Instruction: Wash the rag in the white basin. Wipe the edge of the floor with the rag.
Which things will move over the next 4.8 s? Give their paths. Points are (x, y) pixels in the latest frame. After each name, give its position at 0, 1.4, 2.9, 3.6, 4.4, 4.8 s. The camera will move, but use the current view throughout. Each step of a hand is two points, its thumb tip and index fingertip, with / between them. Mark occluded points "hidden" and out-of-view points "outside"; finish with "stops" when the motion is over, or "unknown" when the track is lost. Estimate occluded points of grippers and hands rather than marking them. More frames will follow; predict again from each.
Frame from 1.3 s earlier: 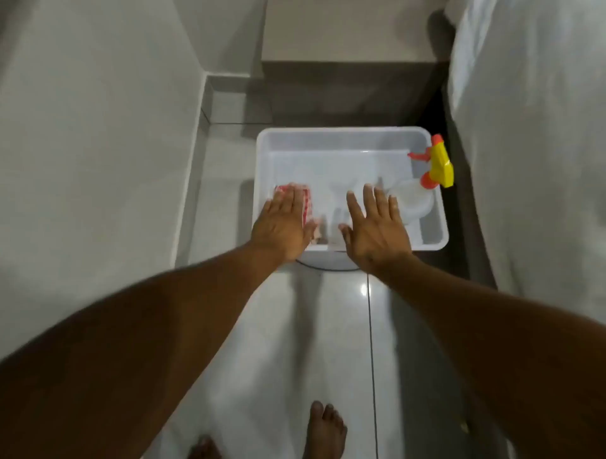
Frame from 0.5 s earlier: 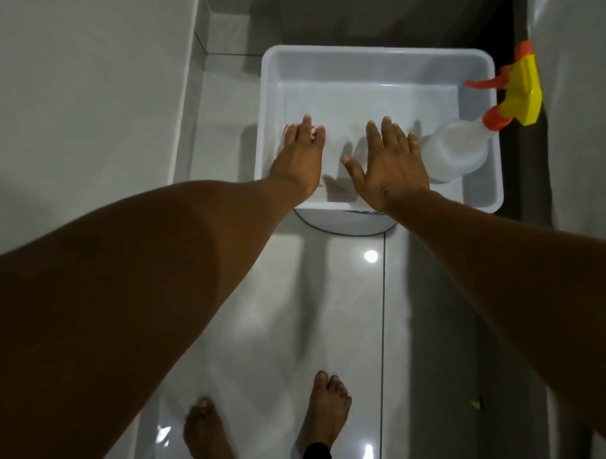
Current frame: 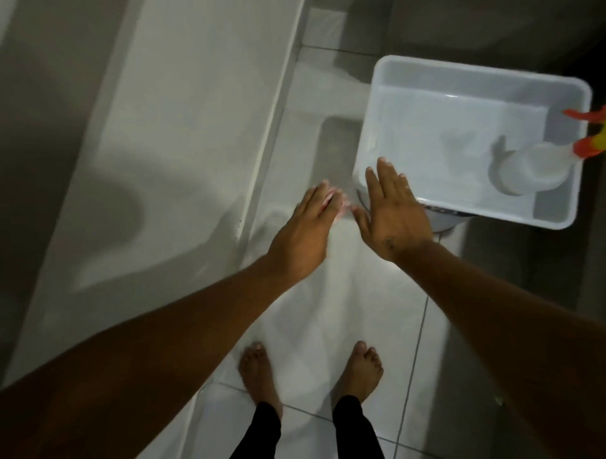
red and white checkered rag: (329, 205) (253, 259) (261, 237) (262, 230) (273, 189) (257, 244)
left hand: (321, 230)/(336, 189) (266, 268)/(263, 250) (264, 246)/(268, 226) (268, 247)/(267, 222) (285, 211)/(281, 181) (261, 257)/(264, 238)
right hand: (353, 203)/(372, 168) (300, 268)/(314, 247) (300, 262)/(313, 241) stops

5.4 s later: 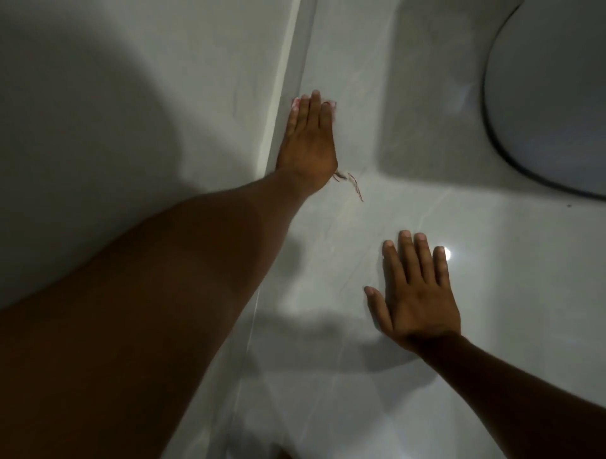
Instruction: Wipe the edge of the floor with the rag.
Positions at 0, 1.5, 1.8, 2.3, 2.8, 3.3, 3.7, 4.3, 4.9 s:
red and white checkered rag: (312, 123) (269, 349) (294, 218) (309, 147) (267, 344) (282, 268) (280, 283) (276, 304) (320, 231)
left hand: (330, 156)/(323, 99) (278, 376)/(274, 333) (311, 229)/(306, 198) (321, 178)/(317, 124) (272, 380)/(275, 332) (278, 289)/(291, 255) (283, 305)/(289, 268) (295, 321)/(288, 285) (347, 269)/(334, 203)
right hand: (373, 283)/(396, 240) (371, 284)/(395, 238) (372, 284)/(396, 239) (371, 285)/(396, 239) (371, 285)/(394, 239) (371, 284)/(395, 237) (371, 284)/(396, 237) (371, 284)/(395, 238) (413, 270)/(427, 215)

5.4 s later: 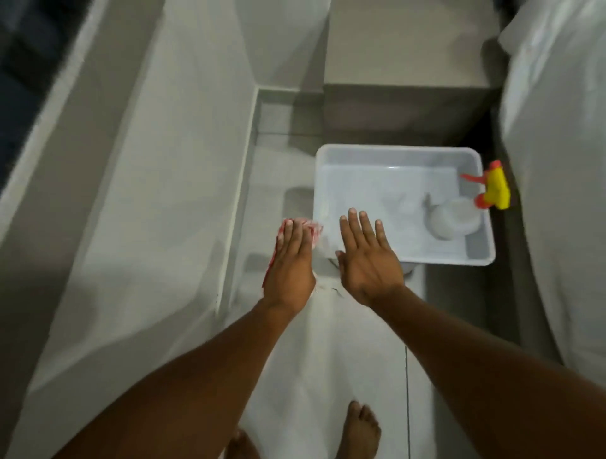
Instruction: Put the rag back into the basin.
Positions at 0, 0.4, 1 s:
red and white checkered rag: (292, 246) (347, 198) (336, 214)
left hand: (303, 262)/(302, 220) (362, 211)/(359, 173) (361, 218)/(344, 191)
right hand: (339, 246)/(348, 211) (387, 222)/(396, 192) (383, 224)/(390, 197)

